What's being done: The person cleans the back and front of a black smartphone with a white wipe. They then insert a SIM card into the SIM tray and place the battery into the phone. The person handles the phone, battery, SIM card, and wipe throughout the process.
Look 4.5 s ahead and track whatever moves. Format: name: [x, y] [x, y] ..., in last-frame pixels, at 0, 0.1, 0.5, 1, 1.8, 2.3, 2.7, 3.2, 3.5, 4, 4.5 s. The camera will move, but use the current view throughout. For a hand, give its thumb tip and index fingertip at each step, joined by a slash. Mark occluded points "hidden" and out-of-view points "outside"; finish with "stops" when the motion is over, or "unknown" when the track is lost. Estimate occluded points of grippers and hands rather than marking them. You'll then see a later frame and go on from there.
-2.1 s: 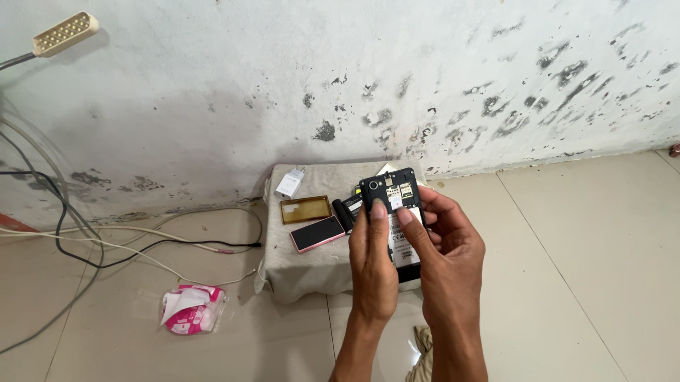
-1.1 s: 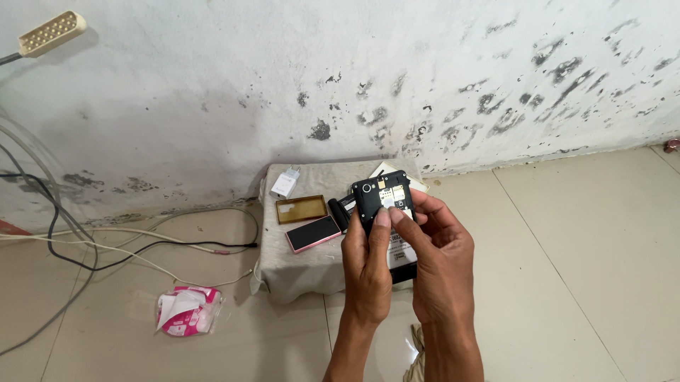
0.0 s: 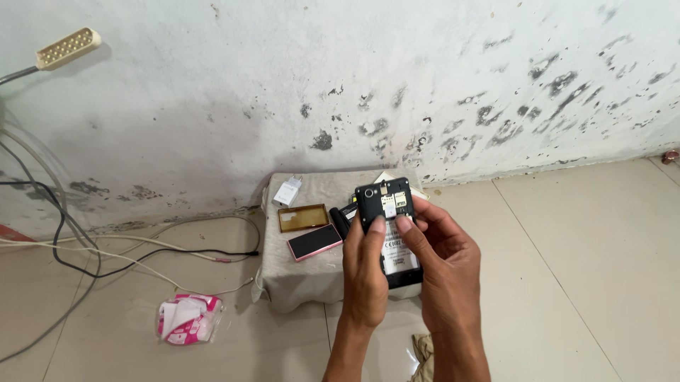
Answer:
black smartphone: [391, 232] [392, 232] [394, 237] [395, 238] [384, 232] [379, 233] [273, 222] [267, 213] [269, 209] [310, 195] [337, 166]
small white SIM card: [390, 211] [391, 211] [396, 213] [397, 211] [384, 201] [377, 203] [257, 197] [247, 190] [248, 184] [304, 165] [331, 128]
black phone battery: [351, 212] [351, 212] [351, 212] [351, 212] [351, 212] [351, 212] [351, 212] [351, 212] [354, 213] [365, 212] [409, 158]
left hand: [374, 221]/[396, 206] [363, 219]/[402, 211] [363, 219]/[402, 215] [364, 220]/[405, 217] [347, 216]/[387, 209] [379, 209]/[390, 209] [248, 210]/[274, 195] [231, 222]/[255, 185] [236, 221]/[260, 180] [285, 204]/[319, 179] [310, 161]/[350, 144]
right hand: [402, 222]/[407, 200] [401, 224]/[409, 199] [399, 222]/[410, 204] [401, 218]/[409, 205] [422, 213]/[410, 197] [408, 219]/[404, 205] [435, 217]/[431, 208] [379, 202]/[386, 199] [356, 217]/[381, 209] [371, 219]/[373, 221] [418, 171]/[404, 161]

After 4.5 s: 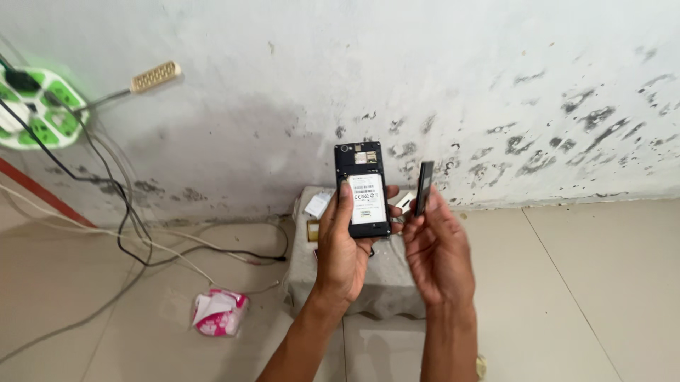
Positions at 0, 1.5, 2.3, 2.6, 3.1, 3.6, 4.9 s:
black smartphone: [362, 190] [367, 150] [339, 103] [304, 82] [318, 105] [346, 116] [339, 139]
small white SIM card: [360, 158] [364, 117] [334, 65] [296, 42] [311, 63] [347, 74] [339, 109]
black phone battery: [424, 188] [423, 171] [296, 116] [248, 95] [282, 132] [312, 150] [308, 135]
left hand: [340, 184]/[375, 172] [352, 136]/[392, 139] [290, 91]/[364, 80] [251, 70]/[331, 55] [265, 89]/[339, 76] [294, 87]/[376, 88] [298, 126]/[363, 125]
right hand: [435, 201]/[423, 191] [434, 201]/[442, 194] [354, 166]/[338, 131] [331, 139]/[290, 112] [326, 180]/[320, 140] [350, 186]/[343, 157] [347, 185]/[338, 162]

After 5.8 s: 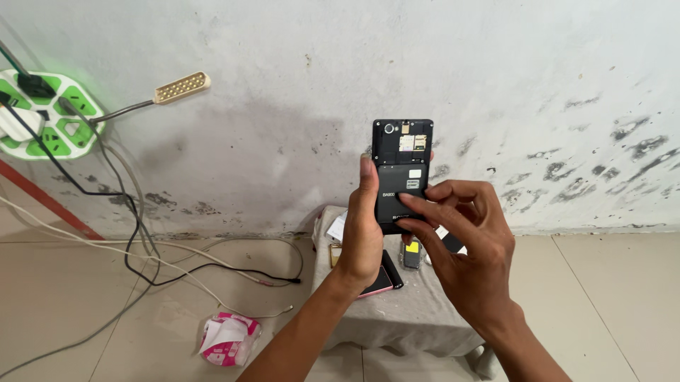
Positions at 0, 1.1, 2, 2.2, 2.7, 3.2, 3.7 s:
black smartphone: [401, 176] [383, 176] [382, 169] [396, 169] [391, 189] [416, 217] [394, 217]
small white SIM card: [407, 143] [387, 141] [387, 136] hidden hidden hidden hidden
black phone battery: [401, 192] [382, 194] [385, 184] hidden hidden hidden hidden
left hand: [356, 161]/[429, 158] [360, 176]/[404, 170] [356, 170]/[401, 168] [395, 184]/[399, 156] [409, 217]/[377, 163] [374, 235]/[375, 203] [290, 288]/[294, 277]
right hand: [404, 223]/[409, 195] [370, 247]/[389, 180] [420, 240]/[423, 205] [433, 205]/[419, 178] [439, 206]/[394, 201] [424, 207]/[402, 198] [405, 203]/[381, 206]

